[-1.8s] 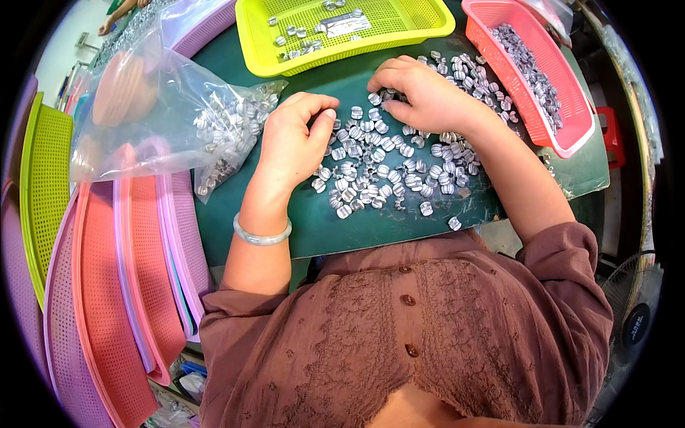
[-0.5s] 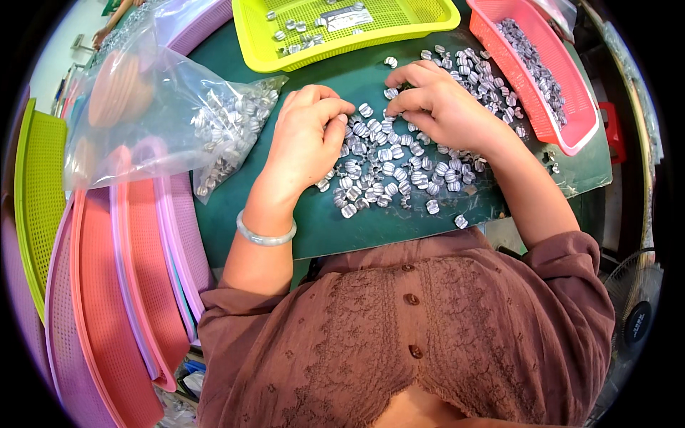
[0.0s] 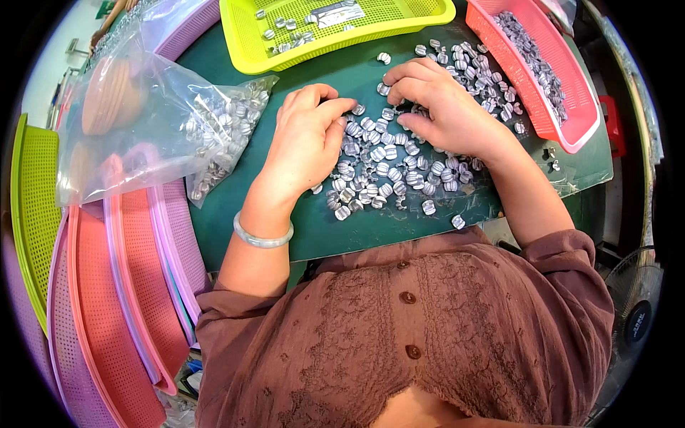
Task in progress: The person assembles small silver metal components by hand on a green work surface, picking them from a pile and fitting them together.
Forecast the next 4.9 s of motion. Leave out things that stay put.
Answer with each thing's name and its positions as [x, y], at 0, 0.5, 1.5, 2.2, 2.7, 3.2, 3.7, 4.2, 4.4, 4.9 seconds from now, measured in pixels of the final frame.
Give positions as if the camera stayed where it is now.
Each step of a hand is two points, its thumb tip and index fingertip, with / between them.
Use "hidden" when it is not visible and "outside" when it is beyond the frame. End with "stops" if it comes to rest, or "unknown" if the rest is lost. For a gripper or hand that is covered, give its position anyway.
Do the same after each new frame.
pile of small silver metal components: [391, 163] [391, 163] [385, 160] [394, 146] [407, 135] [394, 142] [392, 142] [391, 142] [394, 133] [408, 137]
left hand: [336, 120]/[350, 104] [330, 118]/[343, 98] [373, 146]/[362, 94] [394, 220]/[387, 123] [402, 182]/[398, 118] [399, 189]/[382, 106] [393, 185]/[383, 109] [389, 176]/[387, 114] [384, 173]/[384, 115] [412, 210]/[394, 119]
right hand: [409, 118]/[400, 102] [412, 112]/[400, 86] [394, 156]/[374, 116] [407, 169]/[395, 92] [413, 156]/[402, 104] [419, 186]/[398, 113] [412, 180]/[395, 121] [414, 176]/[402, 129] [420, 161]/[412, 129] [444, 150]/[428, 138]

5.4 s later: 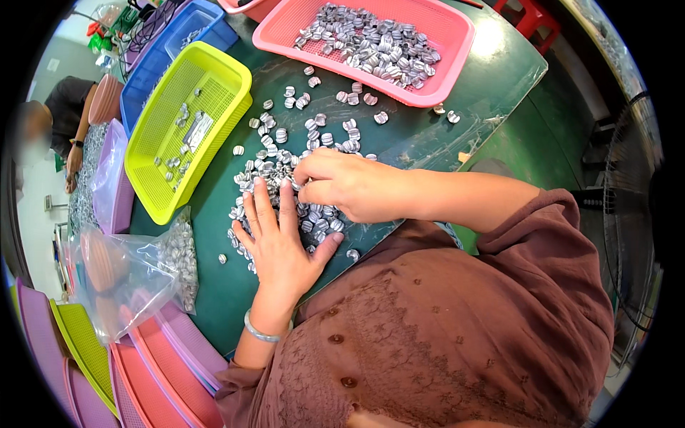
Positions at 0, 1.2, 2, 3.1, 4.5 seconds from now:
pile of small silver metal components: [291, 193] [284, 196] [294, 193] [266, 196] [273, 213]
left hand: [333, 237]/[282, 184] [357, 254]/[299, 188] [325, 230]/[288, 185] [319, 218]/[293, 194] [233, 251]/[225, 242]
right hand: [329, 198]/[306, 198] [337, 189]/[319, 189] [337, 160]/[321, 159] [309, 197]/[286, 207] [292, 222]/[277, 222]

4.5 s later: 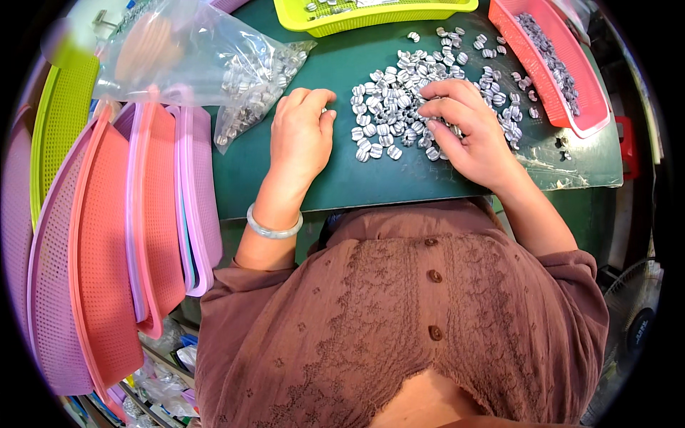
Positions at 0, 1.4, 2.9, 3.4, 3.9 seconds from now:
pile of small silver metal components: [417, 105] [436, 107] stops
small ridged silver metal piece: [324, 110] [342, 129] hidden [318, 156] [315, 155]
small ridged silver metal piece: hidden hidden [345, 132] [335, 120] [328, 118]
left hand: [329, 113]/[330, 98] [350, 132]/[345, 106] [338, 135]/[352, 135] [319, 121]/[341, 120] [313, 122]/[331, 120]
right hand: [436, 124]/[429, 113] [382, 135]/[372, 114] [382, 152]/[375, 135] stops

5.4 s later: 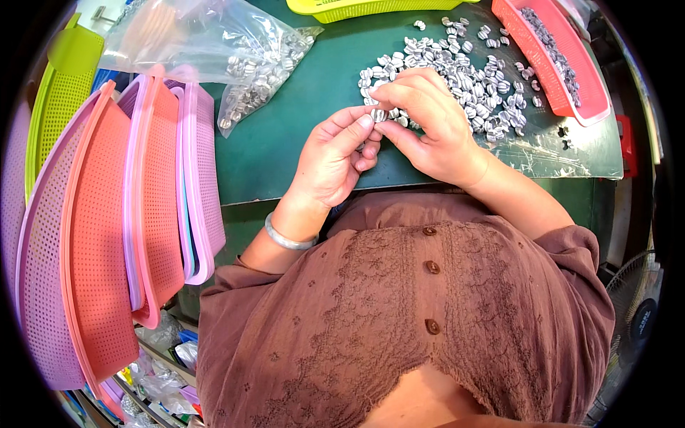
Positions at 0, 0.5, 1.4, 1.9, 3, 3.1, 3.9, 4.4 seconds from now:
small ridged silver metal piece: [362, 147] [343, 134] [340, 127] [343, 125] [374, 137] [374, 136] [482, 61] hidden
small ridged silver metal piece: [378, 114] [350, 118] hidden hidden hidden hidden [490, 53] hidden
small ridged silver metal piece: hidden hidden [372, 114] [374, 115] [397, 104] [397, 104] [521, 95] [556, 106]
left hand: [364, 115]/[381, 109] [337, 106]/[357, 101] [371, 124]/[370, 106] [372, 126]/[375, 104] [380, 102]/[391, 109] [381, 102]/[392, 109] [492, 32]/[502, 39] [550, 62]/[549, 65]
right hand: [386, 123]/[376, 95] [400, 108]/[392, 89] [389, 118]/[384, 105] [388, 118]/[386, 105] [405, 113]/[408, 100] [405, 113]/[409, 99] [517, 104]/[526, 90] [553, 114]/[562, 106]

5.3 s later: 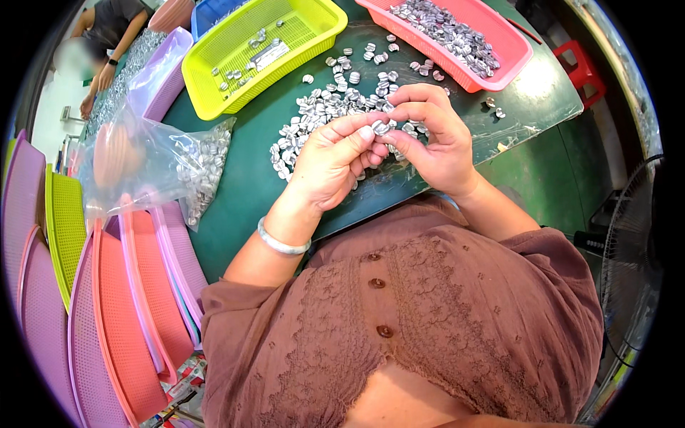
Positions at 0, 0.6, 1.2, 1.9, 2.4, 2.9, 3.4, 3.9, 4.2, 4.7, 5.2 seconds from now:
left hand: [365, 127]/[383, 115] [366, 127]/[382, 117] [370, 134]/[378, 116] [354, 132]/[357, 119] [386, 177]/[398, 171] [310, 185]/[314, 173] [286, 216]/[270, 187] [291, 217]/[274, 183] [280, 224]/[269, 178] [302, 219]/[293, 171] [308, 228]/[303, 177]
right hand: [388, 136]/[391, 117] [386, 135]/[391, 118] [390, 137]/[395, 121] [398, 126]/[394, 118] [472, 139]/[466, 135] [509, 161]/[510, 159] [508, 154]/[505, 146] [479, 146]/[476, 138] [483, 160]/[481, 154] [509, 130]/[508, 123] [509, 83]/[509, 77]

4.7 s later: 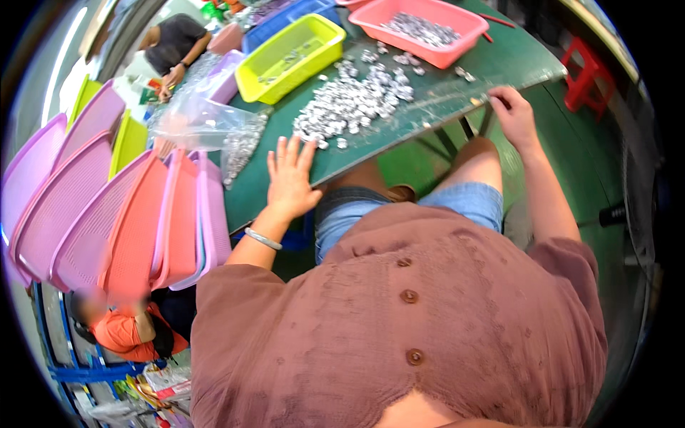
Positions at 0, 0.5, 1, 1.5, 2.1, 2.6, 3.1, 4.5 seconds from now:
left hand: [318, 188]/[310, 139] [322, 195]/[318, 145] [319, 177]/[299, 148] [489, 129]/[494, 83] [428, 241]/[411, 226] [586, 296]/[577, 287] unknown
right hand: [493, 98]/[491, 93] [492, 65]/[491, 62] [476, 85]/[476, 76] [539, 318]/[539, 315] [601, 350]/[602, 342] unknown

